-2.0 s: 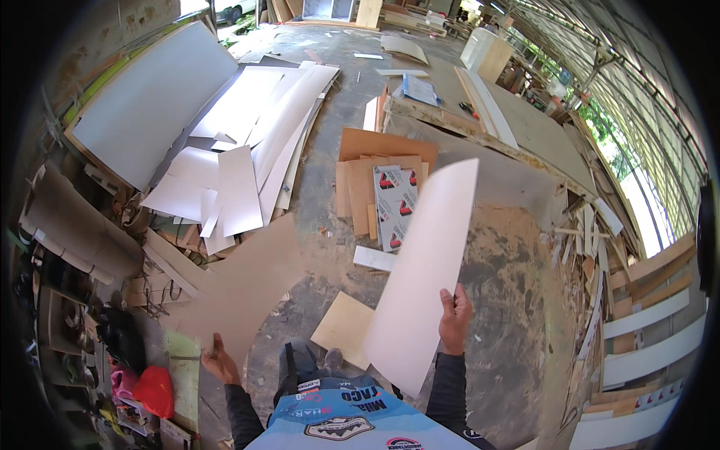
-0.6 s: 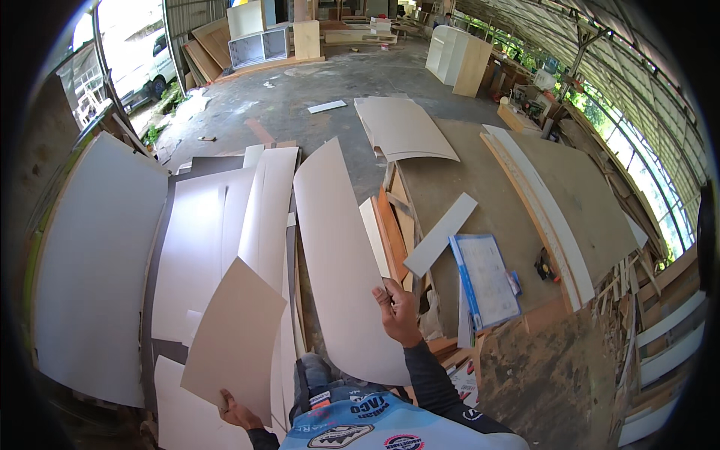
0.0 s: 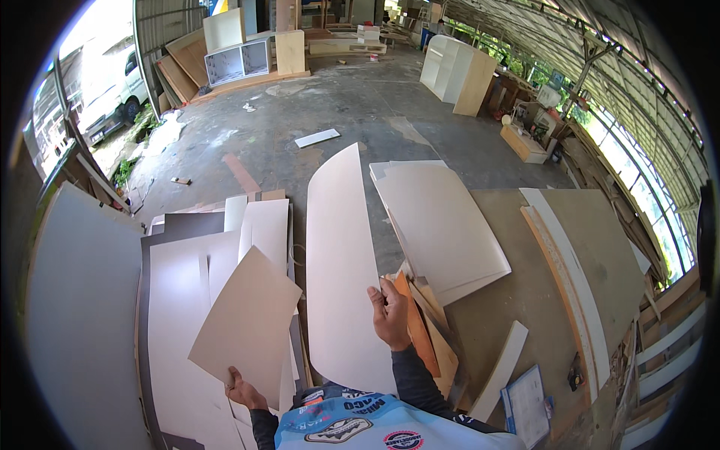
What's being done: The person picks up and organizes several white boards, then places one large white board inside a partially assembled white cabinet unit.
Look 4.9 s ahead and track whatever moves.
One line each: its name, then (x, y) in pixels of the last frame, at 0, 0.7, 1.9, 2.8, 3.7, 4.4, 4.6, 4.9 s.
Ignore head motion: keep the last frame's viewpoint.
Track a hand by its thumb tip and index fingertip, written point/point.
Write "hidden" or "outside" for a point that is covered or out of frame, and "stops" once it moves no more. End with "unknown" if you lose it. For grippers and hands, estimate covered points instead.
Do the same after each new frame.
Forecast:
large white laminate sheet: (345, 273) (345, 117) (402, 95) (401, 82) (410, 60) (421, 52) (426, 54) (429, 57)
smaller white laminate sheet: (248, 324) (265, 150) (342, 63) (374, 39) (418, 26) (460, 40) (465, 44) (466, 47)
left hand: (230, 367)/(234, 366) (238, 180)/(240, 187) (320, 72)/(319, 75) (358, 43)/(358, 45) (406, 27)/(408, 28) (449, 39)/(451, 41) (456, 42)/(457, 44) (461, 45)/(462, 48)
right hand: (372, 286)/(377, 297) (361, 127)/(361, 133) (406, 93)/(409, 95) (406, 83)/(408, 84) (416, 62)/(417, 62) (428, 58)/(429, 58) stops

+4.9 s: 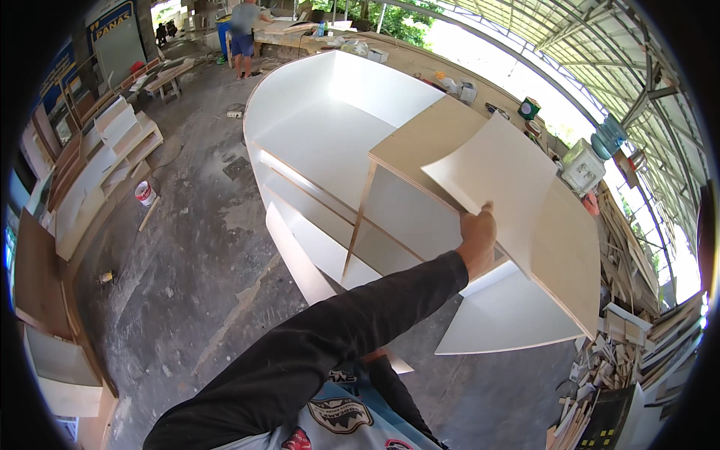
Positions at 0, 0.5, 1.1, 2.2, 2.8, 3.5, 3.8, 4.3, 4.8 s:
large white laminate sheet: (317, 288) (299, 193) (329, 160) (332, 155) (342, 164) (341, 165) (342, 166) (339, 170) (343, 172)
left hand: (493, 202)/(493, 210) (250, 222)/(258, 220) (242, 202)/(250, 197) (262, 179)/(269, 178) (270, 188)/(273, 199) (330, 151)/(332, 134) (338, 146)/(341, 128) (347, 140)/(350, 121) (344, 136)/(347, 116)
right hand: (348, 332)/(349, 317) (344, 254)/(352, 246) (384, 168)/(391, 168) (350, 176)/(368, 174) (342, 168)/(360, 160) (344, 171)/(363, 163) (349, 162)/(368, 158) unknown

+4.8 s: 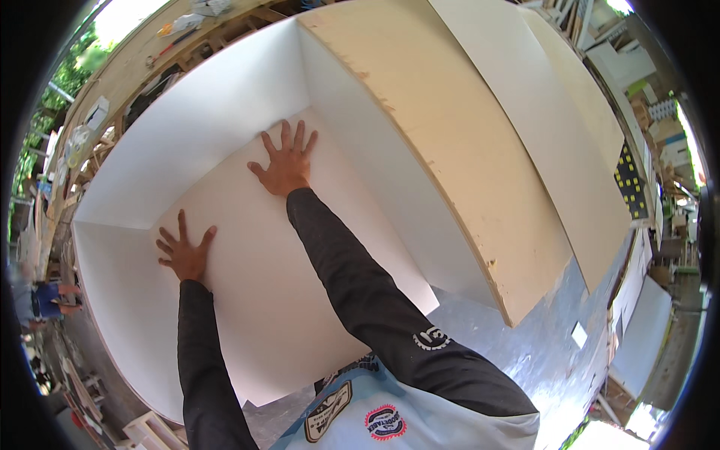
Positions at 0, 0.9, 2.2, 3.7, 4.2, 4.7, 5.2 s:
left hand: (213, 230)/(178, 213) (217, 225)/(181, 209) (214, 211)/(189, 200) (222, 229)/(197, 222) (239, 264)/(204, 254) (212, 238)/(182, 226) unknown
right hand: (252, 165)/(266, 132) (352, 273)/(368, 235) (219, 203)/(218, 170) unknown

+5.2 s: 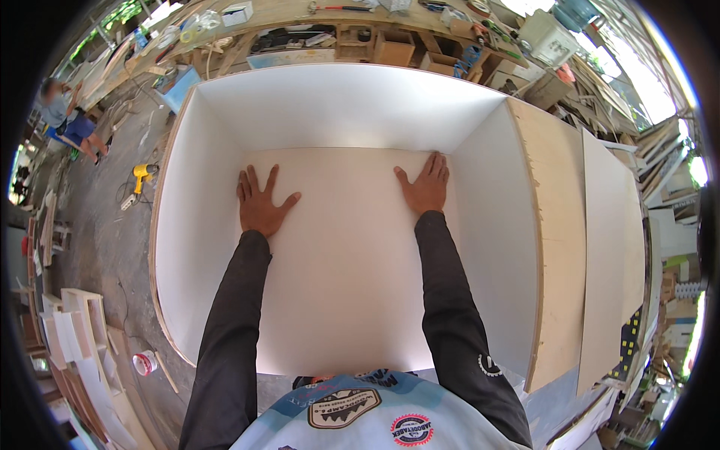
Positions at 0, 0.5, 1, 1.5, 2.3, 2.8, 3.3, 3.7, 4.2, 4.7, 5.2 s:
right hand: (399, 169)/(437, 154) (407, 188)/(437, 170) (407, 179)/(436, 161) (408, 172)/(436, 157) (330, 174)/(348, 151) (399, 168)/(414, 154) (413, 194)/(435, 177) (411, 200)/(437, 180) unknown

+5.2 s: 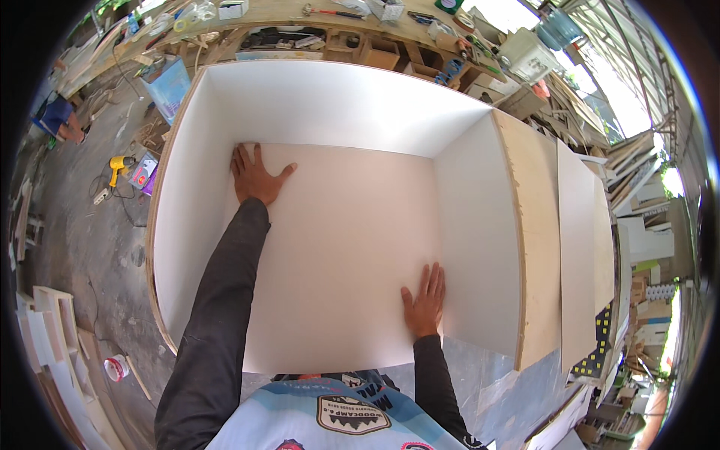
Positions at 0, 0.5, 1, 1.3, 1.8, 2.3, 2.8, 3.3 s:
large white laminate sheet: (338, 253) (332, 253) (330, 252) (333, 254) (328, 257) (322, 268) (340, 249) (331, 257)
left hand: (294, 167)/(255, 143) (290, 166)/(254, 144) (291, 168)/(255, 146) (288, 174)/(257, 149) (293, 274)/(262, 245) (298, 283)/(261, 252) (297, 283)/(258, 253) (293, 286)/(255, 255)
right hand: (405, 288)/(430, 266) (374, 288)/(401, 260) (379, 193)/(401, 169) (388, 184)/(409, 161) (392, 180)/(411, 160) (368, 191)/(384, 168) (260, 209)/(267, 177) (260, 182)/(264, 154)

